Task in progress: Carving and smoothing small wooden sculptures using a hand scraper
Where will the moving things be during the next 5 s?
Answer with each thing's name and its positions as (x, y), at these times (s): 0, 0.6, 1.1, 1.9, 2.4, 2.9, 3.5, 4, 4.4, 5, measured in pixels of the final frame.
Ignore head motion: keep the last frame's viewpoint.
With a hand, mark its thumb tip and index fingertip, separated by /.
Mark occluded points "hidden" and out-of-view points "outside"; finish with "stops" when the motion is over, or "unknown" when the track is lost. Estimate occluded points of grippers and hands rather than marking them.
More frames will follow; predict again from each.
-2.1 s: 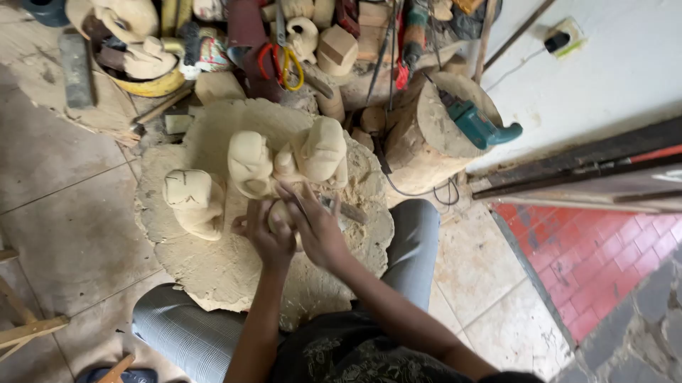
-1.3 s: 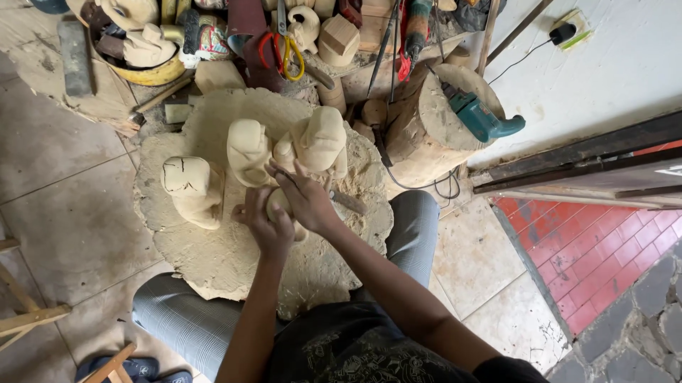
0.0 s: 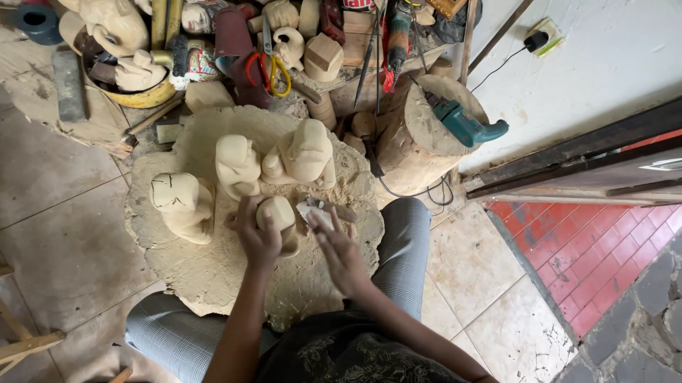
small dark brown sandpaper piece: (317, 218) (343, 214) (335, 216) hidden hidden hidden hidden hidden (255, 184) (259, 187)
left hand: (268, 208)/(270, 199) (279, 197)/(276, 195) (268, 189)/(270, 186) (256, 206)/(271, 204) (261, 209)/(271, 204) (265, 209)/(272, 202) (261, 208)/(270, 201) stops
right hand: (318, 234)/(307, 223) (335, 211)/(330, 207) (336, 206)/(331, 206) (265, 196)/(256, 185) (269, 197)/(261, 176) (271, 189)/(257, 179) (287, 212)/(272, 187) (288, 212)/(271, 188) (259, 179)/(249, 181) (260, 184)/(252, 186)

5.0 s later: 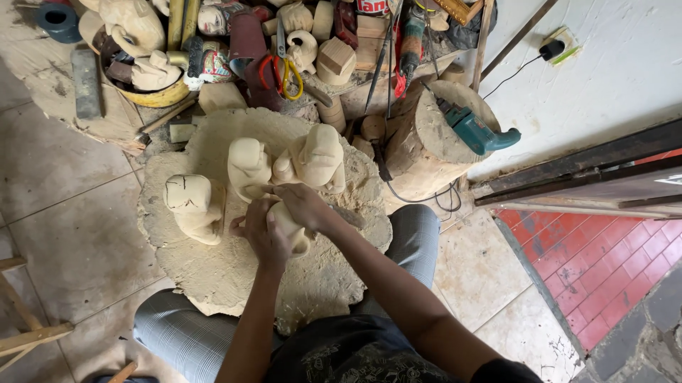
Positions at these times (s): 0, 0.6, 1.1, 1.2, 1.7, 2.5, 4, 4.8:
pale carved wooden figurine: (286, 223) (285, 225) (283, 221) (288, 224) (291, 219) (292, 229) (277, 259) (299, 229)
small dark brown sandpaper piece: (272, 191) (274, 189) (284, 190) (275, 193) (303, 207) (347, 231) (337, 230) (335, 254)
left hand: (268, 214)/(278, 205) (270, 215)/(280, 208) (272, 214)/(282, 207) (269, 215)/(283, 208) (270, 209)/(279, 203) (296, 190)/(295, 193) (242, 200)/(287, 227) (301, 213)/(284, 184)
right hand: (273, 189)/(264, 190) (278, 190)/(263, 187) (289, 197)/(277, 184) (278, 188)/(269, 186) (316, 252)/(309, 221) (343, 227)/(337, 223) (345, 230)/(335, 228) (332, 234)/(329, 226)

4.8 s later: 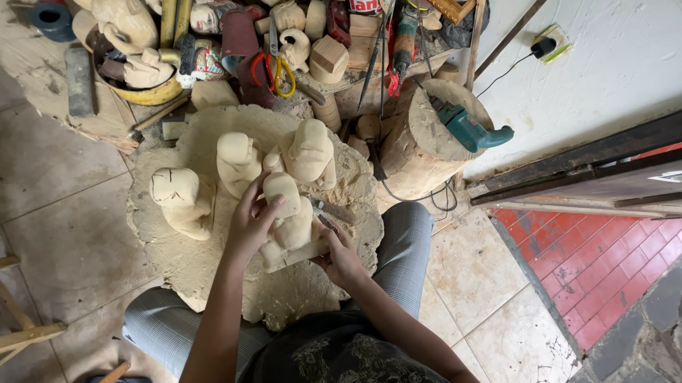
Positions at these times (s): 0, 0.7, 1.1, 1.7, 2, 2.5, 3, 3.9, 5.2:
pale carved wooden figurine: (286, 221) (276, 238) (280, 249) (279, 232) (278, 231) (281, 231) (279, 233) (280, 231) (284, 229)
small dark brown sandpaper piece: (323, 247) (305, 256) (335, 201) (307, 196) (311, 199) (311, 202) (316, 205) (321, 207) (343, 213)
left hand: (285, 203)/(269, 175) (295, 232)/(278, 194) (305, 229)/(290, 211) (304, 220)/(286, 210) (307, 229)/(289, 212) (306, 233)/(292, 214) (306, 236)/(293, 214) (305, 235)/(292, 213) (308, 229)/(283, 210)
right hand: (320, 227)/(318, 219) (301, 252)/(295, 254) (329, 199)/(333, 197) (307, 203)/(299, 190) (312, 207)/(309, 197) (313, 210)/(309, 204) (316, 212)/(307, 216) (321, 217)/(315, 204) (353, 216)/(342, 220)

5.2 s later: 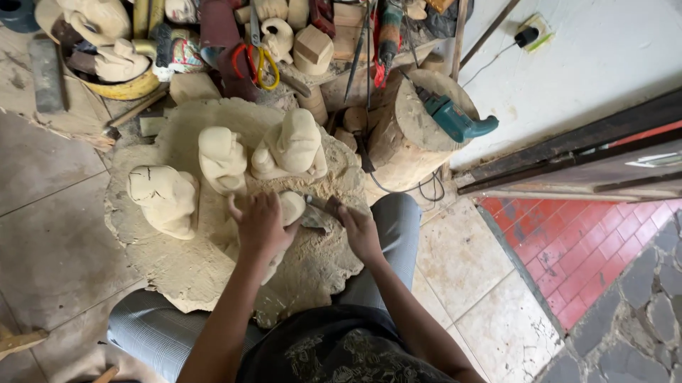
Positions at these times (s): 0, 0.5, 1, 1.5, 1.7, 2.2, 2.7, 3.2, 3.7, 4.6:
pale carved wooden figurine: (275, 226) (275, 209) (273, 217) (276, 215) (273, 212) (281, 208) (279, 208) (281, 210) (281, 218) (260, 229)
small dark brown sandpaper piece: (335, 207) (301, 190) (296, 193) (287, 186) (271, 181) (306, 184) (310, 198) (311, 192) (316, 222) (266, 195)
left hand: (300, 224)/(273, 206) (305, 212)/(263, 198) (251, 200)/(273, 191) (254, 203)/(269, 185) (252, 217)/(260, 191) (260, 217)/(262, 192) (259, 227)/(252, 211) (260, 231)/(250, 213) (249, 207)/(260, 196) (241, 226)/(247, 218)
right hand: (344, 210)/(333, 215) (310, 192)/(297, 197) (305, 196)/(294, 200) (299, 200)/(294, 193) (276, 181)/(267, 178) (314, 190)/(301, 194) (317, 206)/(309, 202) (317, 199)/(312, 181) (311, 224)/(309, 204) (267, 201)/(259, 195)

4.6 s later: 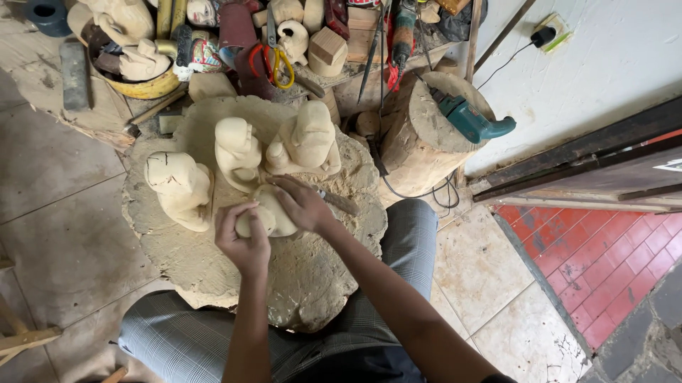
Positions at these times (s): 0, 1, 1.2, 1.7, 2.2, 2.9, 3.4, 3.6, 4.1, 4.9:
pale carved wooden figurine: (269, 216) (257, 213) (264, 208) (266, 210) (265, 208) (262, 209) (257, 207) (260, 214) (265, 209) (268, 209)
right hand: (276, 188)/(269, 183) (276, 194)/(264, 181) (272, 186)/(267, 178) (274, 182)/(266, 178) (276, 176)/(268, 179) (288, 212)/(282, 188) (272, 209)/(271, 184) (264, 187)/(258, 181) (276, 180)/(267, 177) (289, 181)/(286, 174)

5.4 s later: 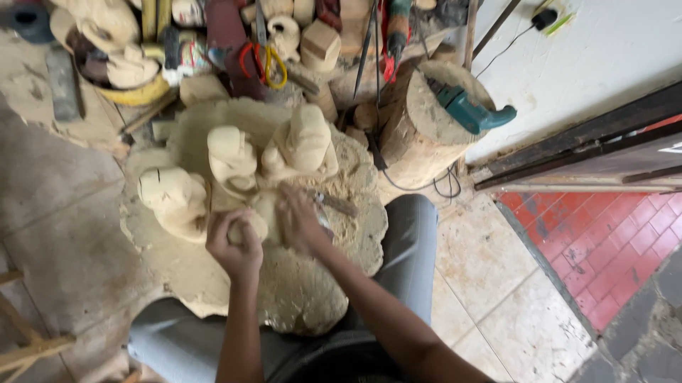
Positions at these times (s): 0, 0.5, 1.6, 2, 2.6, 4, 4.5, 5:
pale carved wooden figurine: (260, 220) (256, 224) (268, 236) (283, 235) (263, 235) (267, 236) (272, 237) (274, 240)
left hand: (240, 217)/(249, 215) (244, 217)/(256, 213) (249, 229)/(249, 218) (256, 227)/(265, 224) (248, 230)/(261, 223) (245, 234)/(257, 227) (246, 232)/(260, 227) (256, 230)/(265, 226)
right hand: (279, 200)/(273, 186) (263, 205)/(260, 184) (288, 217)/(286, 204) (284, 198)/(275, 200) (277, 224)/(267, 204) (293, 235)/(282, 210) (301, 231)/(291, 210) (305, 224)/(292, 207)

